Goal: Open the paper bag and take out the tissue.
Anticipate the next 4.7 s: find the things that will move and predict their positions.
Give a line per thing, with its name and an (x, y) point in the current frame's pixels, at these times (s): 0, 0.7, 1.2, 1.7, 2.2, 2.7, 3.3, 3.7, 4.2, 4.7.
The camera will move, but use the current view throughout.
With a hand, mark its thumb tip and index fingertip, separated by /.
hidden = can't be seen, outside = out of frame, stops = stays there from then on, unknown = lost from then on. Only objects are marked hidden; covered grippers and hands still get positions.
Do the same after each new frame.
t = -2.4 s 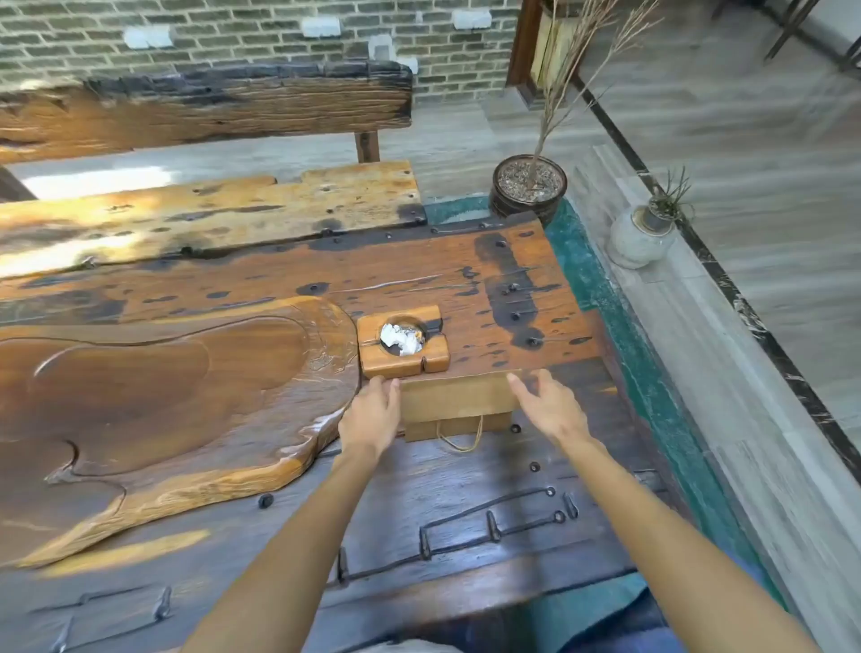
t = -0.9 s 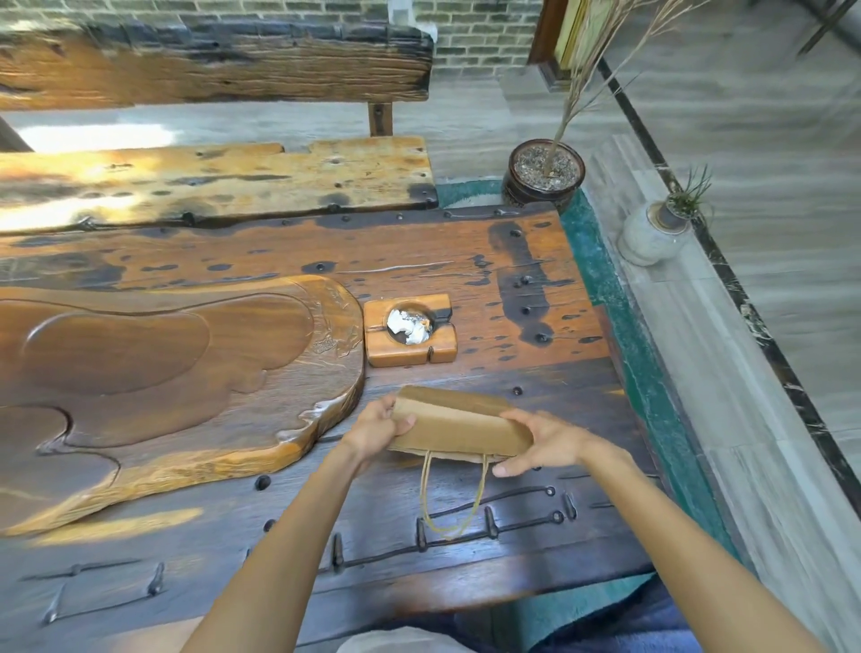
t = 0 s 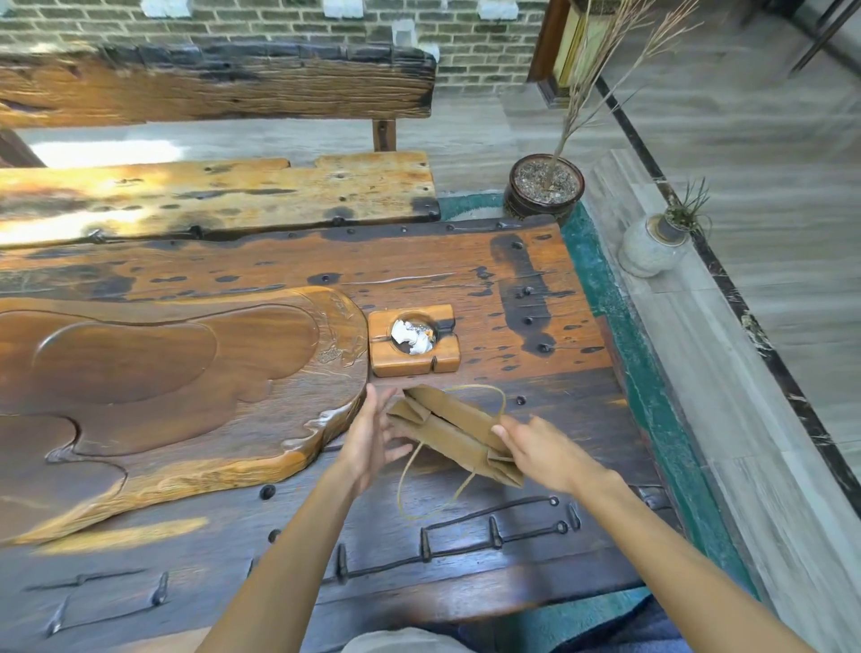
brown paper bag with handles: (455, 435) (427, 452) (432, 460) (430, 464) (431, 450) (434, 447) (456, 458) (445, 453) (444, 445) (453, 445)
white tissue: hidden hidden hidden hidden (431, 440) (431, 440) (428, 457) (415, 452) (419, 452) (441, 413)
left hand: (376, 385)/(405, 391) (434, 472)/(445, 467) (428, 493)/(446, 497) (425, 496)/(434, 496) (416, 490)/(419, 491) (428, 513)/(420, 467) (398, 512)/(406, 468) (381, 496)/(394, 464) (388, 482)/(398, 450) (406, 456)/(411, 445)
right hand: (500, 425)/(508, 441) (456, 478)/(460, 490) (491, 508)/(486, 499) (475, 475)/(470, 453) (449, 471)/(426, 469) (414, 502)/(425, 494) (465, 466)/(449, 441) (454, 461)/(410, 444) (435, 426)/(440, 437) (443, 404)/(464, 404)

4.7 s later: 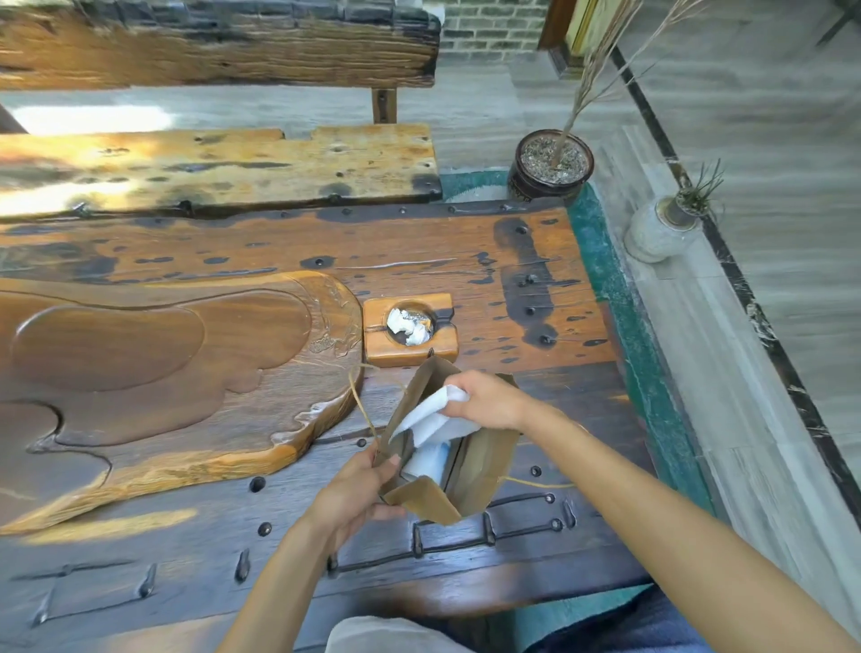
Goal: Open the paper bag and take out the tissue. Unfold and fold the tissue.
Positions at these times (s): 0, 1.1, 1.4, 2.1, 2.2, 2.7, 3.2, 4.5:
brown paper bag with handles: (449, 451) (480, 509) stops
white tissue: (437, 417) (499, 277) (516, 241) (491, 329) (502, 335) (510, 324) (495, 287) (514, 260)
left hand: (400, 457)/(405, 446) (445, 315)/(438, 279) (545, 300)/(537, 257) (478, 300)/(508, 284) (489, 297)/(529, 281) (486, 246)/(519, 247) (440, 225)/(473, 227) (424, 209)/(471, 218)
right hand: (440, 404)/(462, 405) (518, 257)/(502, 295) (464, 322)/(451, 323) (595, 246)/(580, 241) (568, 250)/(538, 309) (522, 271)/(502, 265) (537, 258)/(514, 236) (625, 223)/(595, 218)

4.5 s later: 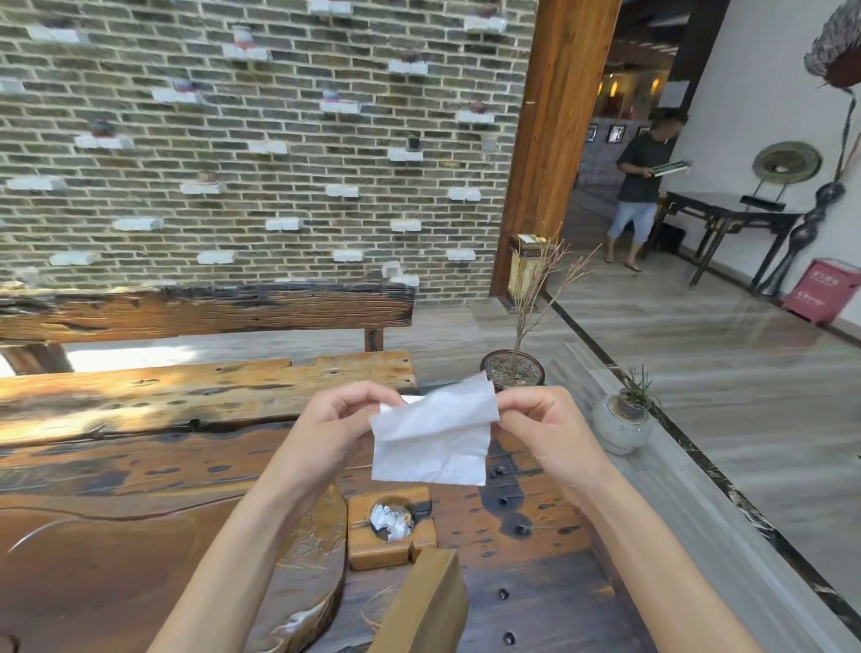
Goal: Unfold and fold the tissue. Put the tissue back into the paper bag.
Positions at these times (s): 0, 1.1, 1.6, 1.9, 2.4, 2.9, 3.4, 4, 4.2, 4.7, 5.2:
white tissue: (433, 434) (441, 429) (432, 421) (440, 426) (456, 427) (481, 417) (484, 411) (459, 517) (448, 532) (466, 553) (440, 581)
left hand: (388, 411)/(410, 414) (390, 399)/(393, 412) (382, 378)/(400, 355) (405, 393)/(418, 383) (424, 386)/(446, 395) (458, 388)/(458, 394) (449, 376)/(452, 405) (479, 464)/(464, 481) (465, 483)/(451, 499) (373, 546)/(377, 567) (359, 651)/outside
right hand: (490, 413)/(467, 411) (482, 387)/(510, 371) (479, 386)/(482, 368) (481, 389)/(486, 372) (472, 394)/(474, 405) (500, 382)/(499, 397) (520, 374)/(520, 405) (458, 508)/(429, 500) (442, 522)/(416, 512) (462, 546)/(448, 540) (438, 572)/(426, 571)

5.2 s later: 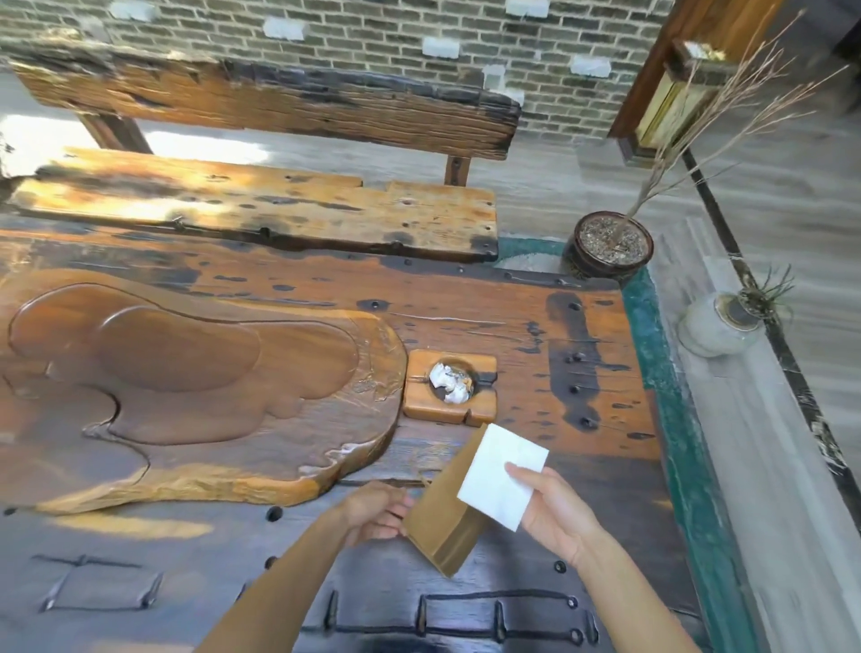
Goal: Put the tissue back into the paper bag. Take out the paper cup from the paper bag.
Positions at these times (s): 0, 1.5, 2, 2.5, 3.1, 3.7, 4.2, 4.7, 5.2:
brown paper bag with handles: (449, 509) (469, 508) (493, 511) (520, 514) (531, 510) (527, 506) (507, 493) (504, 485) (512, 480)
white tissue: (502, 477) (506, 504) (466, 551) (525, 518) (517, 524) (511, 494) (480, 474) (477, 469) (477, 460)
left hand: (404, 498)/(413, 511) (452, 543)/(456, 548) unknown
right hand: (502, 469)/(487, 460) (505, 501)/(491, 491) (466, 534)/(454, 531) (538, 504)/(524, 505) (514, 512)/(517, 508) (523, 480)/(514, 489) (489, 462)/(481, 457) (482, 465)/(477, 465) (487, 446)/(471, 448)

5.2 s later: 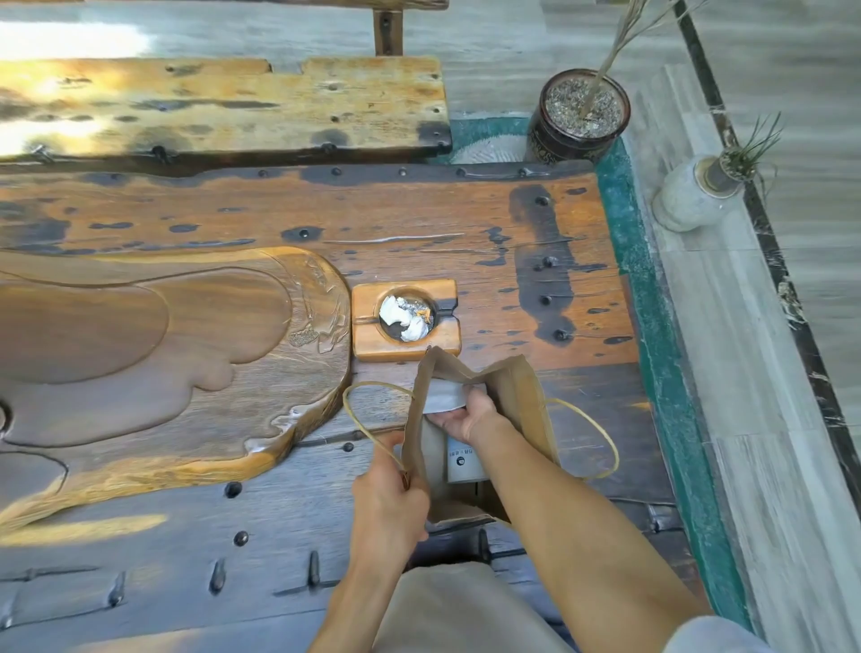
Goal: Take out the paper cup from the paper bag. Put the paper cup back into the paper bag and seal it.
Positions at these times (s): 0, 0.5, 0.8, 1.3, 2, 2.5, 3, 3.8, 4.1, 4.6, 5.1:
brown paper bag with handles: (478, 435) (485, 433) (498, 432) (497, 425) (496, 421) (500, 422) (502, 423) (505, 437) (503, 439) (500, 444) (484, 429)
white tissue: (445, 396) (452, 399) (453, 402) (463, 407) stops
white and blue paper cup: (464, 460) (464, 460) (464, 460) (470, 449) (455, 442) (454, 445) (460, 442) (475, 460) stops
left hand: (408, 477)/(414, 436) (416, 477)/(425, 433) (423, 474)/(430, 433) (428, 477)/(439, 432) (423, 471)/(433, 432) (424, 473)/(432, 432) (425, 475)/(431, 430) (444, 482)/(452, 438) (443, 484)/(450, 442) (453, 501)/(457, 468) (464, 520)/(454, 490)
right hand: (454, 382)/(437, 385) (462, 386)/(461, 410) (462, 403)/(469, 396) (497, 466)/(457, 411) (469, 425)/(467, 419) (472, 437)/(476, 436) (484, 440)/(478, 428) (495, 409)/(489, 396) (563, 472)/(572, 491) (581, 474)/(584, 500) (559, 411)/(556, 427)

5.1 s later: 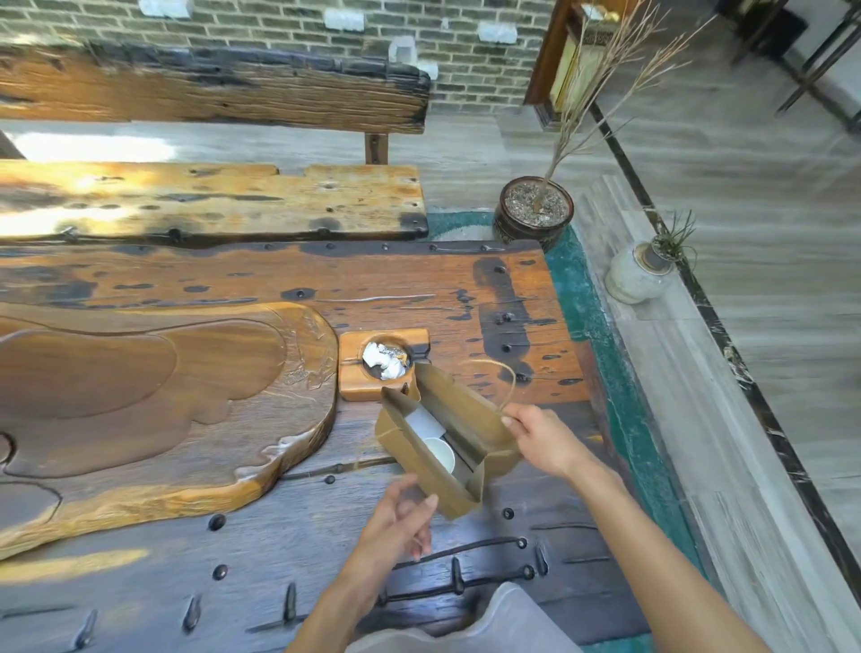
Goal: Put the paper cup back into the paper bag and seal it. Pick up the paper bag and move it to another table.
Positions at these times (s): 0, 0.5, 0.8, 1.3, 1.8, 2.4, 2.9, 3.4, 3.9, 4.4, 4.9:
brown paper bag with handles: (448, 438) (446, 424) (442, 441) (444, 446) (441, 444) (435, 448) (438, 470) (441, 478) (494, 406) (643, 208) outside
left hand: (430, 509)/(422, 486) (354, 378)/(366, 392) (370, 373)/(394, 402) (400, 395)/(403, 408) (395, 433)/(398, 421) (397, 439)/(396, 440) (382, 467)/(386, 461) (386, 477)/(391, 480) (417, 372)/(405, 391) (484, 35)/(482, 75) unknown
right hand: (507, 418)/(507, 434) (494, 384)/(495, 374) (535, 420)/(516, 439) (483, 437)/(489, 433) (484, 442)/(484, 431) (477, 440)/(488, 453) (498, 454)/(493, 463) (497, 468)/(506, 478) (562, 376)/(583, 385) (838, 94)/outside unknown

